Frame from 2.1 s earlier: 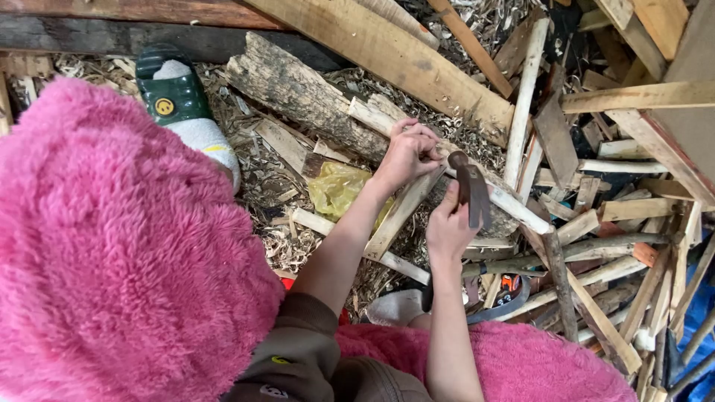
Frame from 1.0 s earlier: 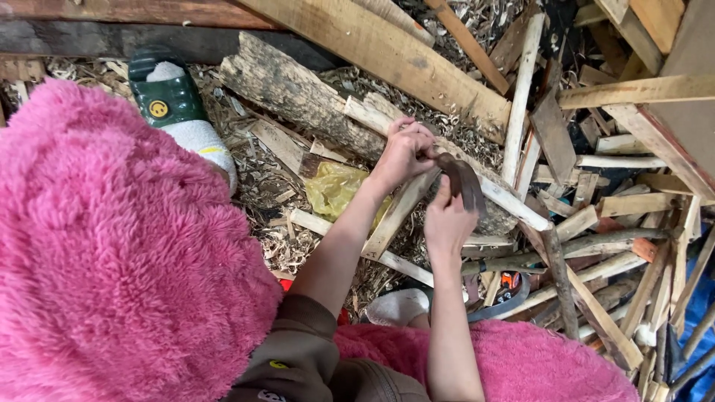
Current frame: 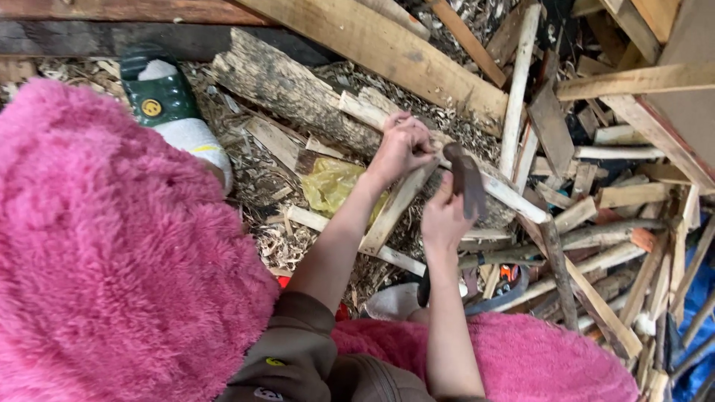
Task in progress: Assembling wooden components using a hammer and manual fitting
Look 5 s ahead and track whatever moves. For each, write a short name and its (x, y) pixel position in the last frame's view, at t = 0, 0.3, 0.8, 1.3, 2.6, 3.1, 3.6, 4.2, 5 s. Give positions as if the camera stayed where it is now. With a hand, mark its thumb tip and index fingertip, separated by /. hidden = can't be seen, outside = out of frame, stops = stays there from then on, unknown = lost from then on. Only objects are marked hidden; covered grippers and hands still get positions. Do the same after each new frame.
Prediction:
right hand: (445, 170)/(449, 164) (442, 168)/(441, 170) (444, 172)/(443, 176) (441, 170)/(447, 170) (451, 181)/(459, 179) (438, 180)/(447, 178) (437, 172)/(450, 169) (435, 164)/(443, 163) (434, 168)/(443, 169)

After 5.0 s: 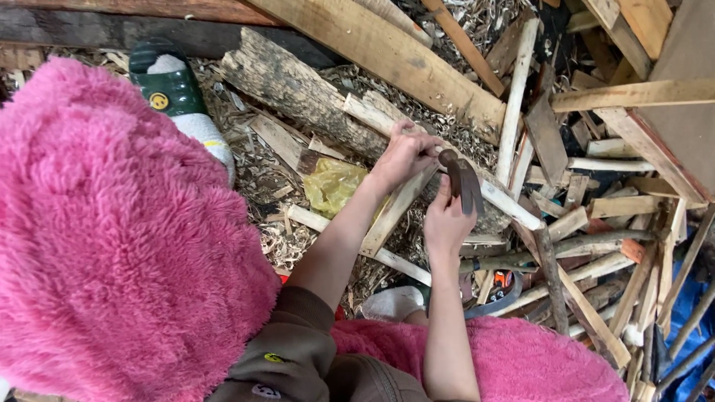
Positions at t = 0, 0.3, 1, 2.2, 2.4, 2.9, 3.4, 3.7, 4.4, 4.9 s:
claw hammer with black and orange handle: (452, 209) (452, 211) (450, 209) (451, 207) (455, 210) (450, 208) (447, 209) (445, 204) (449, 212) (471, 246)
right hand: (440, 176)/(449, 178) (438, 177)/(456, 179) (443, 171)/(446, 170) (435, 174)/(441, 176) (447, 174)/(451, 175) (436, 176)/(445, 178) (438, 176)/(443, 179) (426, 181)/(432, 184) (440, 176)/(446, 182) (465, 215)/(468, 219)

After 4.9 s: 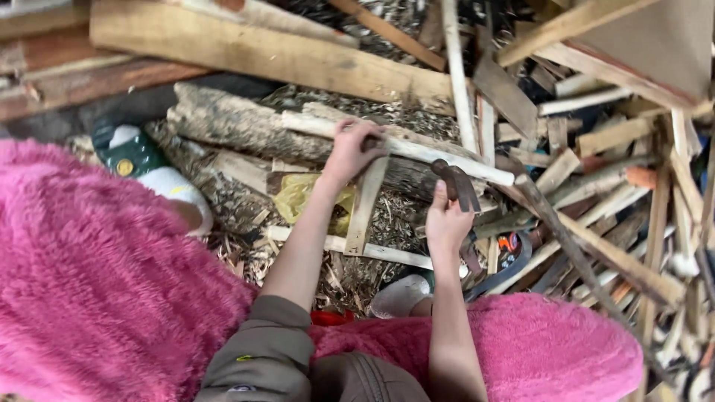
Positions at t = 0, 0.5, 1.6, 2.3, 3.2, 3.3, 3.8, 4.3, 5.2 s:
claw hammer with black and orange handle: (450, 210) (442, 209) (403, 212) (397, 216) (401, 244) (401, 245) (399, 243) (405, 241) (460, 223)
H-shaped frame of two pale sticks and a slat: (365, 203) (367, 198) (368, 218) (367, 213) (378, 209) (378, 211) (395, 216) (395, 213) (404, 214)
left hand: (386, 154)/(382, 137) (380, 147)/(372, 146) (384, 162)/(372, 162) (378, 157)/(365, 156) (387, 149)/(374, 146) (391, 153)/(377, 150) (421, 164)/(411, 159) (422, 164)/(412, 160) (434, 169)/(425, 164)
right hand: (434, 182)/(442, 184) (435, 184)/(431, 188) (406, 184)/(408, 184) (399, 191)/(394, 188) (384, 210)/(380, 200) (383, 208)/(381, 202) (392, 214)/(397, 199) (401, 215)/(399, 203) (455, 203)/(453, 205)

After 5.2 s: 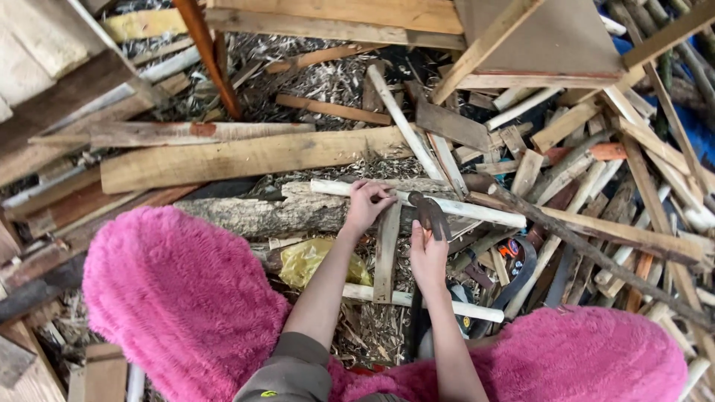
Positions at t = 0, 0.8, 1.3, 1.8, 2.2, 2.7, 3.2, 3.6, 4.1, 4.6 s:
claw hammer with black and orange handle: (427, 238) (424, 226) (413, 224) (410, 225) (406, 220) (418, 244) (410, 235) (416, 235) stops
left hand: (399, 201)/(390, 200) (400, 197)/(393, 196) (400, 199)/(394, 196) (399, 195)/(389, 195) (398, 198)/(392, 197) (396, 185)/(392, 183) (375, 170)/(371, 162) (387, 188)/(383, 182) (387, 187)/(387, 180) (385, 179)/(383, 174)
right hand: (416, 222)/(417, 225) (412, 214)/(416, 219) (398, 211)/(408, 211) (392, 202)/(400, 203) (388, 211)/(395, 215) (407, 208)/(433, 207) (397, 215)/(404, 213) (408, 215)/(416, 211) stops

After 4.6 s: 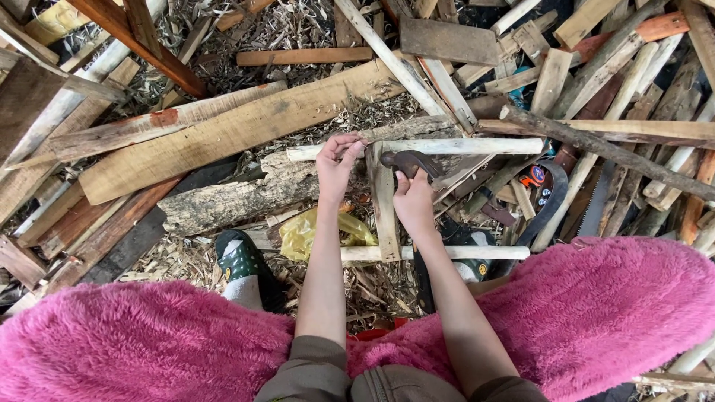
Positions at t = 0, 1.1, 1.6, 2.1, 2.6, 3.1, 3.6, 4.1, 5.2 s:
claw hammer with black and orange handle: (414, 201) (421, 206) (485, 211) (600, 270) (605, 289) (583, 274) (565, 267) (415, 235) (393, 247)
left hand: (362, 142)/(359, 136) (335, 135)/(328, 135) (294, 134)/(292, 135) (293, 154)/(289, 151) (293, 153)/(291, 153) (290, 152)/(290, 153) (302, 144)/(306, 141) (289, 146)/(287, 145) (294, 157)/(293, 158)
right hand: (399, 175)/(412, 172) (405, 174)/(410, 171) (522, 160)/(527, 165) (660, 208)/(673, 198) (678, 236)/(682, 224) (654, 220)/(661, 205) (620, 198)/(626, 196) (422, 200)/(428, 198) (382, 201)/(396, 208)

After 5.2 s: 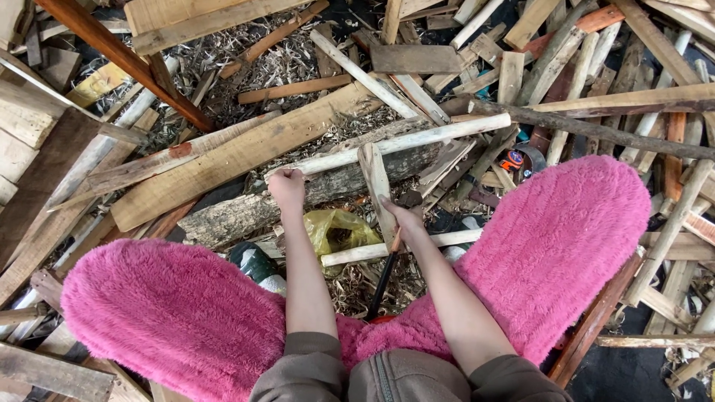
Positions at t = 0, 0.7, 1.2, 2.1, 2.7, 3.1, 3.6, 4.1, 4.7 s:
claw hammer with black and orange handle: (395, 243) (391, 245) (394, 245) (393, 244) (394, 245) (395, 244) (397, 244) (400, 240) (400, 222)
left hand: (297, 174)/(296, 176) (298, 164)/(294, 163) (351, 145)/(347, 143) (360, 154)/(354, 149) (360, 152)/(353, 150) (359, 151)/(353, 149) (362, 152)/(355, 150) (364, 154)/(358, 151) (368, 153)/(362, 150)
right hand: (378, 201)/(393, 208) (381, 202)/(393, 213) (383, 206)/(395, 214) (385, 204)/(400, 214) (383, 206)/(397, 215) (385, 206)/(398, 214) (385, 207)/(400, 215) (388, 201)/(398, 210) (397, 167)/(395, 179)

